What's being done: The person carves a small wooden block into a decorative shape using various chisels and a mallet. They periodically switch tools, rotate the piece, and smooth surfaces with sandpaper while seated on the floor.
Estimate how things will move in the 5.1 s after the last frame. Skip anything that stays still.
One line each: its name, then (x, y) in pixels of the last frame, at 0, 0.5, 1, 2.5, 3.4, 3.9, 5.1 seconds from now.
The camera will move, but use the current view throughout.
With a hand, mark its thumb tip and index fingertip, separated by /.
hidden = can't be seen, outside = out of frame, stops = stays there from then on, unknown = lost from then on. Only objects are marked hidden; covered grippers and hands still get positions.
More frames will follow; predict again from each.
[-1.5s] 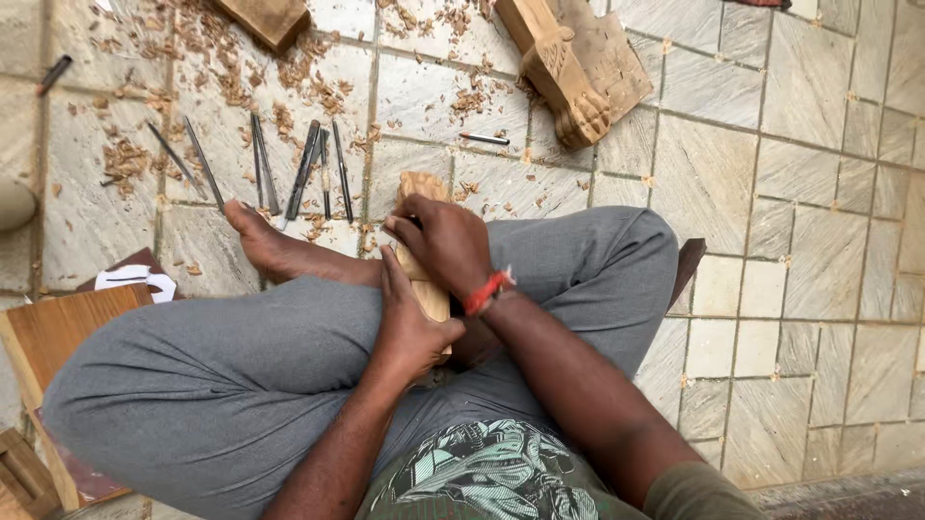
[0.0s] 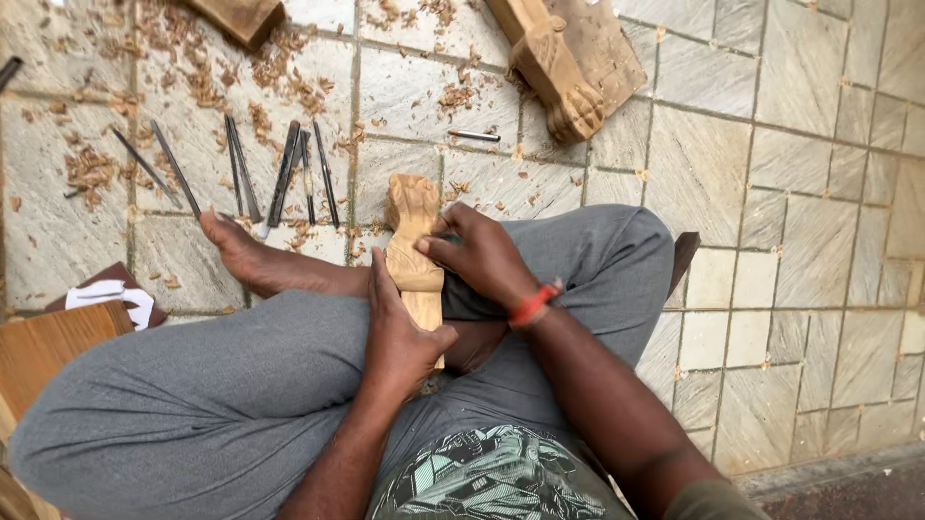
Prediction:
light carved wooden paw leg: (415, 263) (415, 265) (411, 264) (401, 272) (343, 221) (398, 289) (401, 272)
small dark sandpaper piece: (445, 230) (429, 225) (414, 221) (467, 195) (418, 191) (418, 241) hidden
left hand: (450, 328)/(370, 248) (450, 326)/(368, 250) (453, 318)/(365, 244) (388, 205)/(384, 217) (368, 246)/(241, 228) (442, 350)/(375, 301) (452, 336)/(378, 278)
right hand: (418, 244)/(436, 233) (416, 247)/(433, 242) (387, 230)/(408, 222) (465, 162)/(458, 154) (409, 204)/(409, 173) (405, 245)/(409, 229) (410, 265)/(411, 255)

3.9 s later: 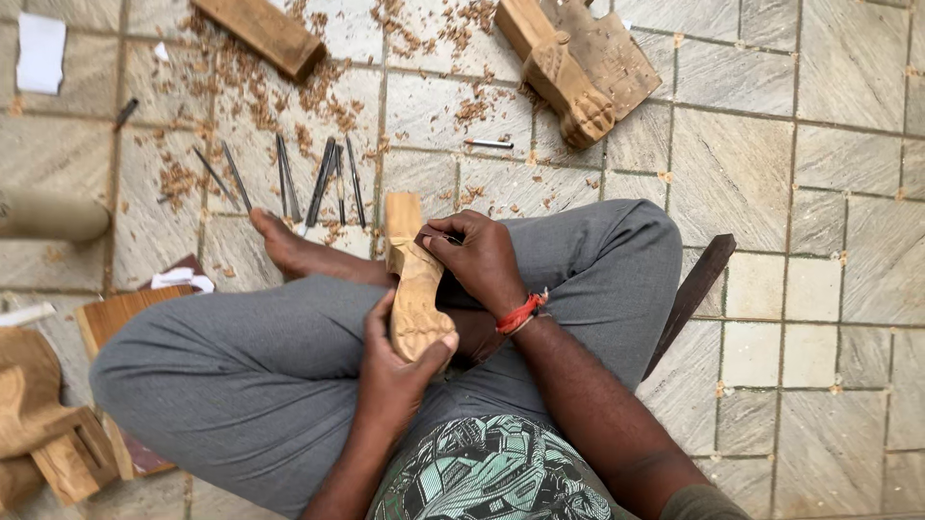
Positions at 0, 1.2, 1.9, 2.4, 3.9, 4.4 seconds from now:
light carved wooden paw leg: (415, 279) (420, 264) (419, 266) (426, 261) (430, 256) (423, 263)
small dark sandpaper piece: (438, 237) hidden hidden (433, 274) (440, 262) (463, 226)
left hand: (450, 338)/(394, 290) (462, 328)/(398, 268) (466, 330)/(399, 269) (465, 334)/(403, 273) (458, 326)/(402, 280) (438, 322)/(389, 275)
right hand: (426, 239)/(431, 225) (426, 256)/(428, 245) (428, 254)/(428, 243) (438, 279)/(438, 255) (435, 274)/(458, 255) (464, 232)/(475, 213)

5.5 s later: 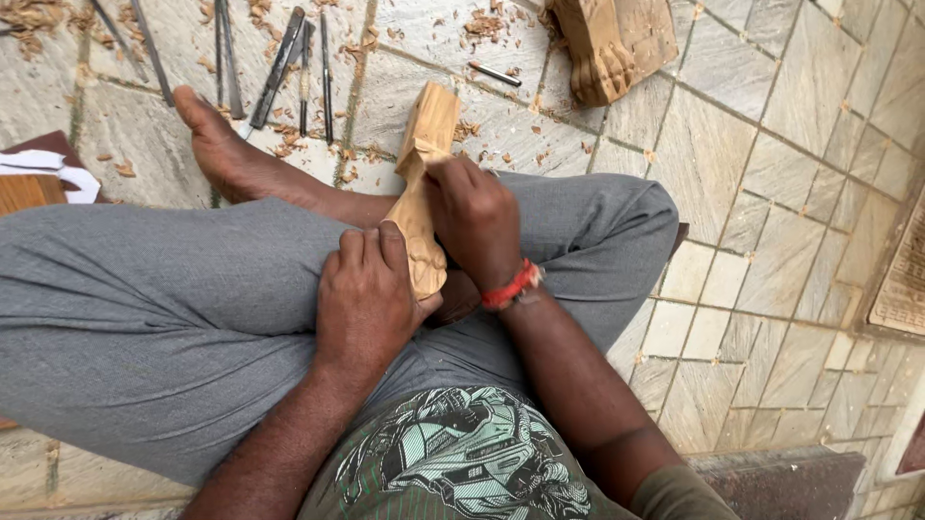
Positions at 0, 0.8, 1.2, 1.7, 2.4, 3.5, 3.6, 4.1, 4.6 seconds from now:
right hand: (429, 181)/(435, 175) (482, 204)/(490, 200) (445, 161)/(456, 153) (452, 183)/(464, 181) (480, 185)/(488, 179) (455, 172)/(469, 165) (465, 185)/(478, 178) (435, 202)/(453, 190) (422, 171)/(439, 166)

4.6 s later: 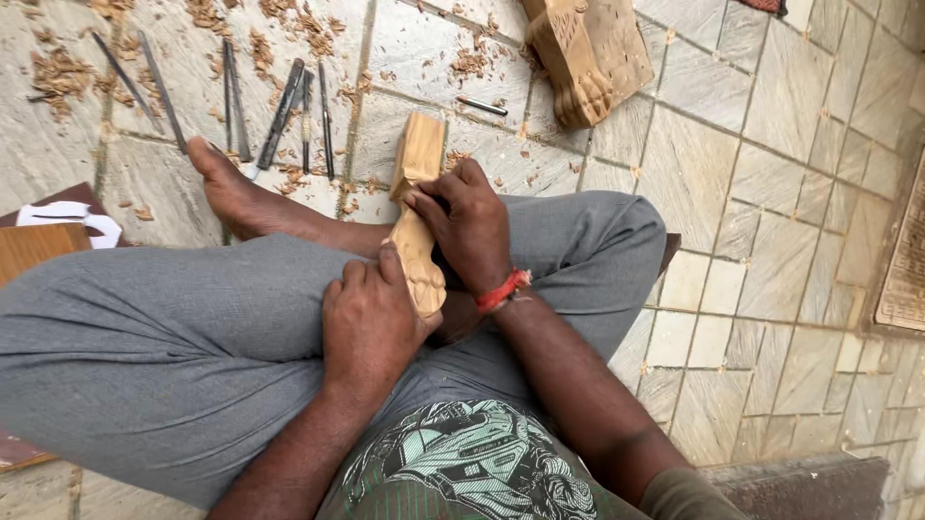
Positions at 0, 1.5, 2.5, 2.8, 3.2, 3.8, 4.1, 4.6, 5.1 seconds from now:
light carved wooden paw leg: (415, 217) (413, 221) (352, 187) (272, 112) (175, 40) (87, 2) (117, 22) (203, 65) (183, 2)
carved wooden paw leg with crosshatch pattern: (562, 46) (562, 46) (562, 46) (556, 23) outside outside stops
weathered flat wooden block: (616, 43) (616, 43) (616, 43) (616, 43) (616, 43) (616, 43) (616, 43) outside (450, 55)
bunch of metal chisels: (286, 114) (286, 114) (286, 114) (286, 114) (286, 114) (187, 36) (153, 47) stops
left hand: (436, 314)/(387, 248) (438, 316)/(381, 251) (328, 181)/(366, 148) (259, 173)/(212, 105) (186, 102)/(100, 18) (132, 63)/outside (153, 75)/outside (231, 116)/(141, 57) (216, 42)/(138, 33)
right hand: (410, 196)/(426, 190) (403, 176)/(416, 169) (589, 74)/(571, 104) (553, 63)/(575, 53) outside (222, 84)/(225, 64) (289, 32)/(332, 33) (536, 22)/(574, 17) (444, 116)/(463, 108)

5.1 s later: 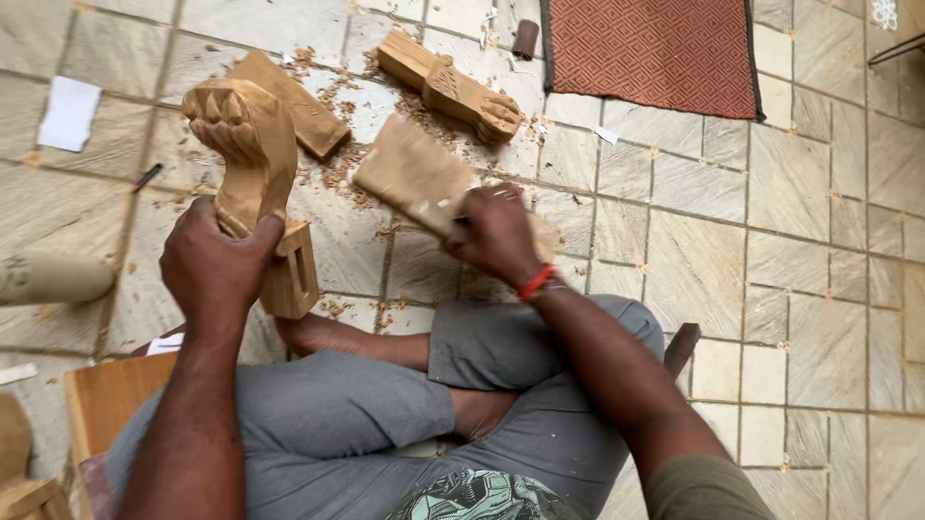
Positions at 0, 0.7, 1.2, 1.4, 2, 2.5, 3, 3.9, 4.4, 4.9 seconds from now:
light carved wooden paw leg: (257, 195) (376, 258) (406, 273) (404, 274) (373, 265) (390, 258) (373, 255) (392, 260) stops
small dark sandpaper piece: hidden (548, 217) (504, 237) (460, 256) (418, 227) (408, 239) (417, 243) stops
weathered flat wooden block: (445, 192) (377, 217) stops
left hand: (277, 216)/(229, 220) (382, 236)/(337, 231) (413, 253)/(360, 243) (415, 258)/(370, 262) (407, 251)/(376, 253) (401, 283)/(374, 240) (402, 249)/(379, 243) (402, 243)/(363, 233) (398, 248)/(360, 241) (399, 241)/(351, 229)
right hand: (452, 235)/(466, 226) (560, 201)/(531, 219) (509, 223)/(504, 215) (464, 254)/(459, 244) (412, 231)/(431, 234) (412, 240)/(434, 241) (402, 248)/(443, 247) (407, 246)/(441, 237) stops

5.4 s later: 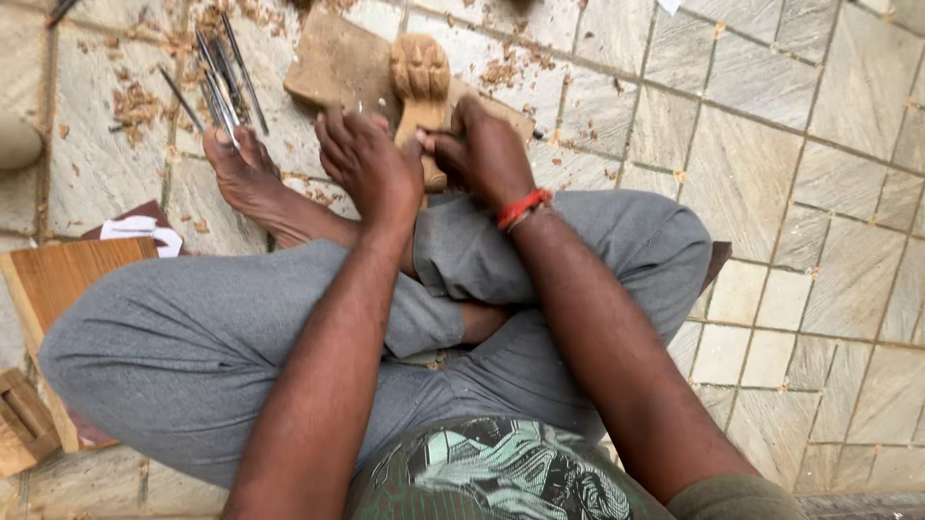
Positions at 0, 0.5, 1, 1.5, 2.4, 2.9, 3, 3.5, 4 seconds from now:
small dark sandpaper piece: (435, 133) (427, 143) (435, 129) (433, 122) (463, 152) (460, 163) (465, 164) (456, 147) (440, 123)
left hand: (415, 139)/(365, 123) (415, 131)/(350, 118) (416, 129)/(364, 116) (406, 107)/(365, 95) (451, 158)/(448, 130) (454, 168)/(449, 139) (447, 165)/(433, 114) (438, 132)/(441, 96) (453, 134)/(427, 111)
right hand: (423, 135)/(459, 129) (422, 142)/(459, 135) (422, 135)/(461, 128) (428, 116)/(466, 110) (479, 137)/(478, 151) (472, 164)/(481, 154) (477, 164)/(481, 143) (480, 133)/(471, 133) (473, 131)/(465, 137)

